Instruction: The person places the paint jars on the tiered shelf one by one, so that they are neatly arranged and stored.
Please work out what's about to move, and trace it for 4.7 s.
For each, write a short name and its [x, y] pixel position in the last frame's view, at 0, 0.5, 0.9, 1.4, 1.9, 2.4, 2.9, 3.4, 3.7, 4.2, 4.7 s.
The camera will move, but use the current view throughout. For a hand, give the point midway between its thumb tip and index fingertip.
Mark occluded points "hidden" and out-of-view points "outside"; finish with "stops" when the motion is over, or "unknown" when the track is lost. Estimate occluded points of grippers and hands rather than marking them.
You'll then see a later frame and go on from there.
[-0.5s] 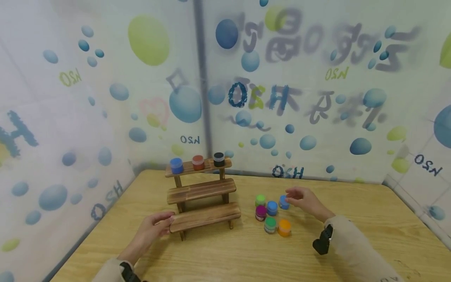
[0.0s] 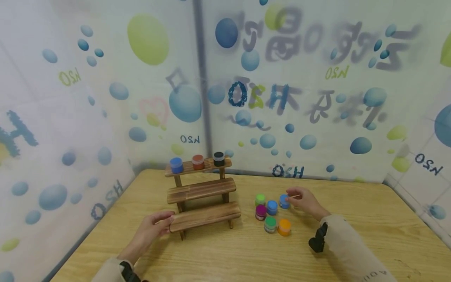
light blue paint jar: [284, 201] [284, 201] [283, 200] [283, 201] [283, 201] [285, 200] [286, 196] [283, 193] [275, 195] [262, 196] [246, 197]
right hand: [282, 195] [280, 196] [278, 200] [277, 201] [278, 201] [279, 200] [281, 195] [278, 192] [270, 194] [257, 194] [242, 195]

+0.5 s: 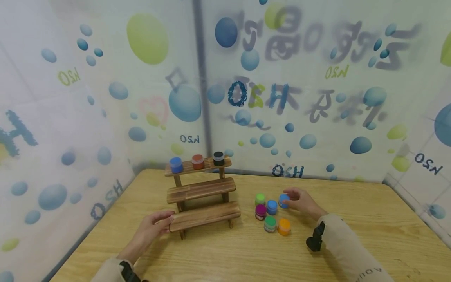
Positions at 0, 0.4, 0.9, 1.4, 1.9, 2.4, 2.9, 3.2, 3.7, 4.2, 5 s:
light blue paint jar: [284, 201] [283, 200] [283, 200] [283, 200] [284, 200] [286, 196] [283, 192] [275, 195] [262, 195] [247, 196] [221, 195]
right hand: [279, 196] [278, 200] [277, 201] [278, 201] [279, 200] [281, 195] [278, 191] [269, 194] [257, 194] [242, 195] [215, 194]

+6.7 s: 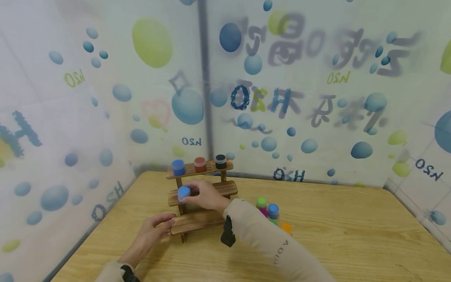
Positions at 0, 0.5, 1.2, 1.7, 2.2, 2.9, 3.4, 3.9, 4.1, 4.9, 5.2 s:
right hand: [178, 193] [176, 193] [175, 193] [176, 193] [180, 189] [192, 193] [213, 201] [236, 203] [245, 201] [271, 210] [276, 215]

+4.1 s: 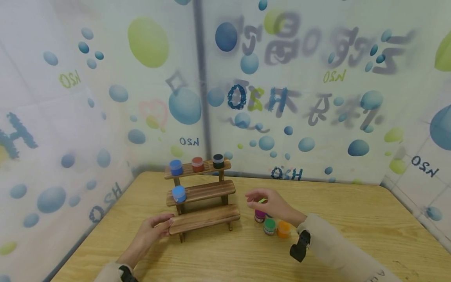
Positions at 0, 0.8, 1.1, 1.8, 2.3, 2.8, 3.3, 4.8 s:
orange paint jar: [283, 230] [283, 230] [283, 230] [283, 230] [283, 230] [284, 228] [284, 229] [286, 214]
right hand: [243, 200] [269, 209] [274, 214] [275, 221] [276, 223] [275, 225] [275, 227] [278, 211]

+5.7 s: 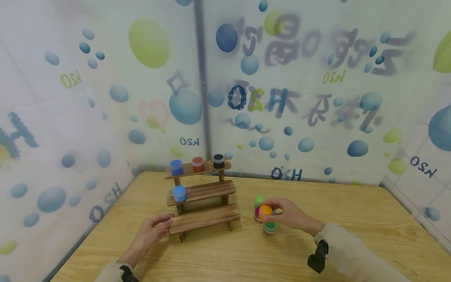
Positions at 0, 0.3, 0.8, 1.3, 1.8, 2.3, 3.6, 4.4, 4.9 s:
orange paint jar: [265, 213] [255, 212] [239, 212] [220, 206] [207, 199] [202, 193] [201, 190] stops
right hand: [258, 211] [248, 211] [231, 212] [211, 205] [199, 198] [195, 192] [194, 189] stops

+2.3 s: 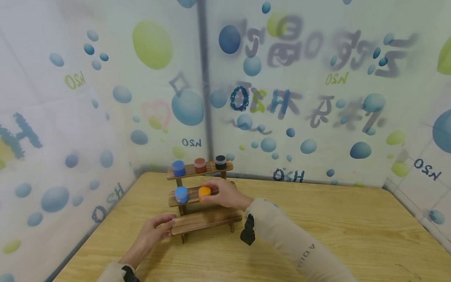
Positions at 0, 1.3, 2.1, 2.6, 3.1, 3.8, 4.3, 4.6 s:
right hand: [197, 193] [196, 190] [196, 189] [197, 189] [202, 188] [222, 189] [242, 191] [253, 195]

